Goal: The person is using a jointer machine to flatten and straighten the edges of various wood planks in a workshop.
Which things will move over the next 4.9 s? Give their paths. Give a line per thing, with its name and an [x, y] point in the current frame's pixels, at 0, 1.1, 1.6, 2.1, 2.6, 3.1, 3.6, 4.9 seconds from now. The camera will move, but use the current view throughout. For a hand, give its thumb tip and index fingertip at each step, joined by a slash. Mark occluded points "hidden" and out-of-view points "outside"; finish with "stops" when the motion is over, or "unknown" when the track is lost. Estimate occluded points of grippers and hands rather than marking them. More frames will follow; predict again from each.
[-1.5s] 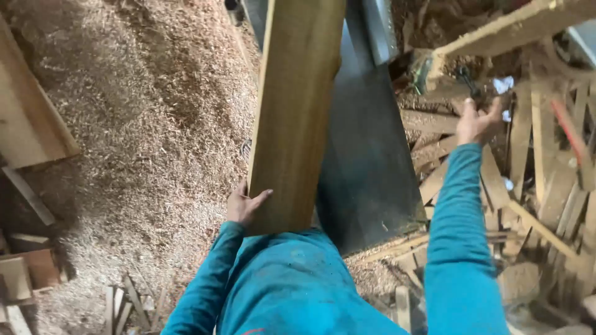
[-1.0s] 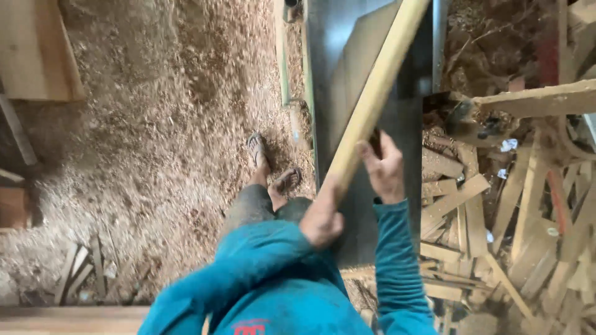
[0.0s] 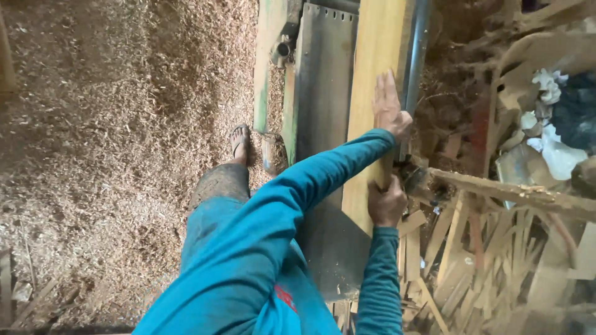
light wooden plank: [380, 84] [392, 38] [389, 63] [396, 80] [402, 65] [411, 49] [357, 116] [417, 52]
left hand: [404, 116]/[390, 68] [235, 180]/[231, 159] [228, 180]/[226, 160] [222, 182]/[219, 164] [219, 179]/[219, 163] [222, 173]/[225, 157] [339, 132]/[335, 119] [253, 174]/[259, 157]
right hand: [373, 179]/[386, 174] [395, 87]/[408, 83] [397, 115]/[413, 102] [396, 150]/[415, 141] [405, 111]/[428, 97] [413, 74]/[439, 58] [378, 207]/[385, 196] [427, 74]/[446, 71]

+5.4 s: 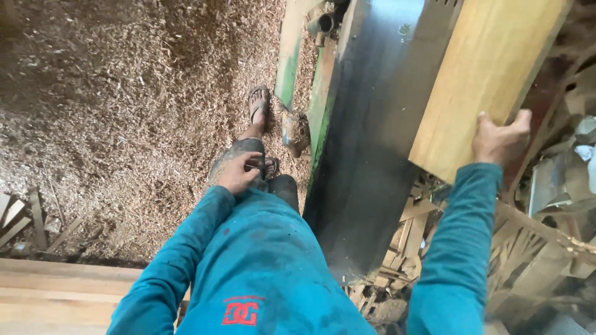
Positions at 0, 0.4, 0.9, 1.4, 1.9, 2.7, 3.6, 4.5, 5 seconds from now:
light wooden plank: [489, 65] [483, 45] [380, 195] [380, 197] [381, 153] [396, 113] [411, 52] [432, 6] outside
left hand: [255, 172]/[262, 156] [294, 152]/[296, 135] [374, 224]/[367, 199] [374, 212]/[372, 174] [371, 203]/[381, 171] [382, 160]/[398, 114] [409, 86]/[424, 34] unknown
right hand: [485, 113]/[503, 115] [506, 139]/[515, 153] [384, 244]/[375, 235] [392, 244]/[389, 240] [362, 231]/[385, 227] [346, 199]/[380, 190] [366, 133]/[400, 123] outside outside

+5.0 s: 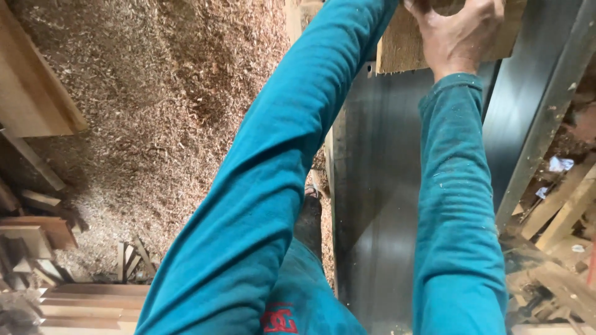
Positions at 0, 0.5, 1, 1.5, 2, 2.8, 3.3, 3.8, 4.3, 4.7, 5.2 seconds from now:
light wooden plank: [438, 23] outside outside [245, 218] outside outside outside outside [410, 269] [408, 216] [412, 202]
right hand: outside outside outside [244, 266]/[248, 239] outside/[284, 325] outside outside outside outside [380, 300]/[394, 301] [368, 294]/[392, 288]

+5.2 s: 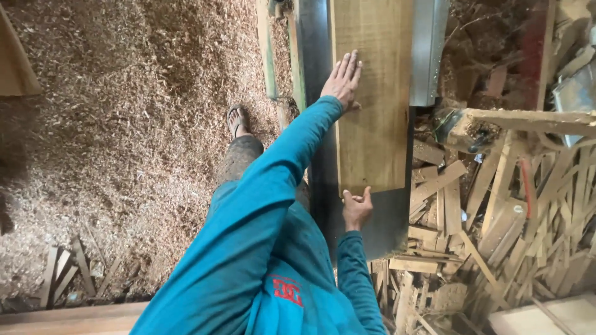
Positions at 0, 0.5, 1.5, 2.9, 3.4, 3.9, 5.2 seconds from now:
light wooden plank: [372, 70] [358, 60] [356, 25] [364, 13] outside outside [189, 167]
left hand: [358, 112]/[359, 65] [354, 105]/[356, 58] [369, 42]/outside unknown
right hand: [346, 194]/[369, 188] [340, 162]/[357, 147] [338, 111]/[356, 92] outside outside outside [131, 212]/[139, 205]

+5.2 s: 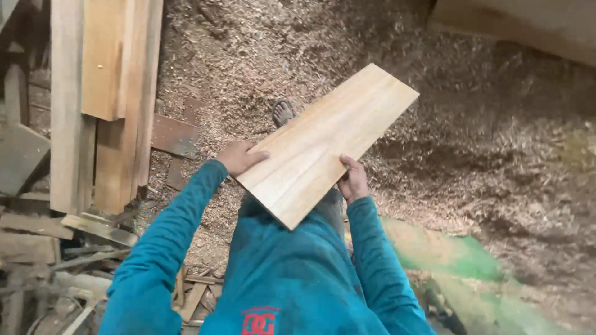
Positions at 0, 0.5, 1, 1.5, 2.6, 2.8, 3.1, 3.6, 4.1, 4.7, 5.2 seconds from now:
light wooden plank: [328, 141] [276, 64] outside stops
yellowish rough-sawn wooden plank: hidden hidden outside outside outside outside [331, 88] [305, 257] [298, 333] outside outside
left hand: [270, 155]/[257, 159] [208, 100]/[196, 105] [248, 13]/[243, 17] outside outside/[292, 7] outside/[266, 7] [339, 8]/[340, 49] [325, 252]/[321, 242] outside/[344, 334] outside outside
right hand: [340, 158]/[339, 155] [270, 84]/[278, 93] [344, 39]/[350, 43] [381, 30]/[400, 34] outside [343, 13]/[350, 35] [313, 147]/[321, 153] [237, 320]/[228, 320] outside outside outside

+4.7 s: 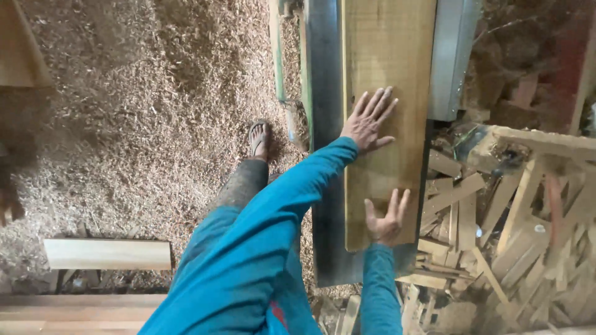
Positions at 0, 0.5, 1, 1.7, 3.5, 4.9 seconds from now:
yellowish rough-sawn wooden plank: [386, 102] [388, 66] [387, 26] outside outside [127, 134]
left hand: [394, 140]/[398, 100] [393, 113]/[403, 58] [400, 50]/outside outside outside [15, 208]/[28, 219]
right hand: [369, 197]/[397, 187] [359, 174]/[397, 159] [361, 118]/[401, 102] [365, 33]/[409, 15] outside [63, 118]/[103, 144]

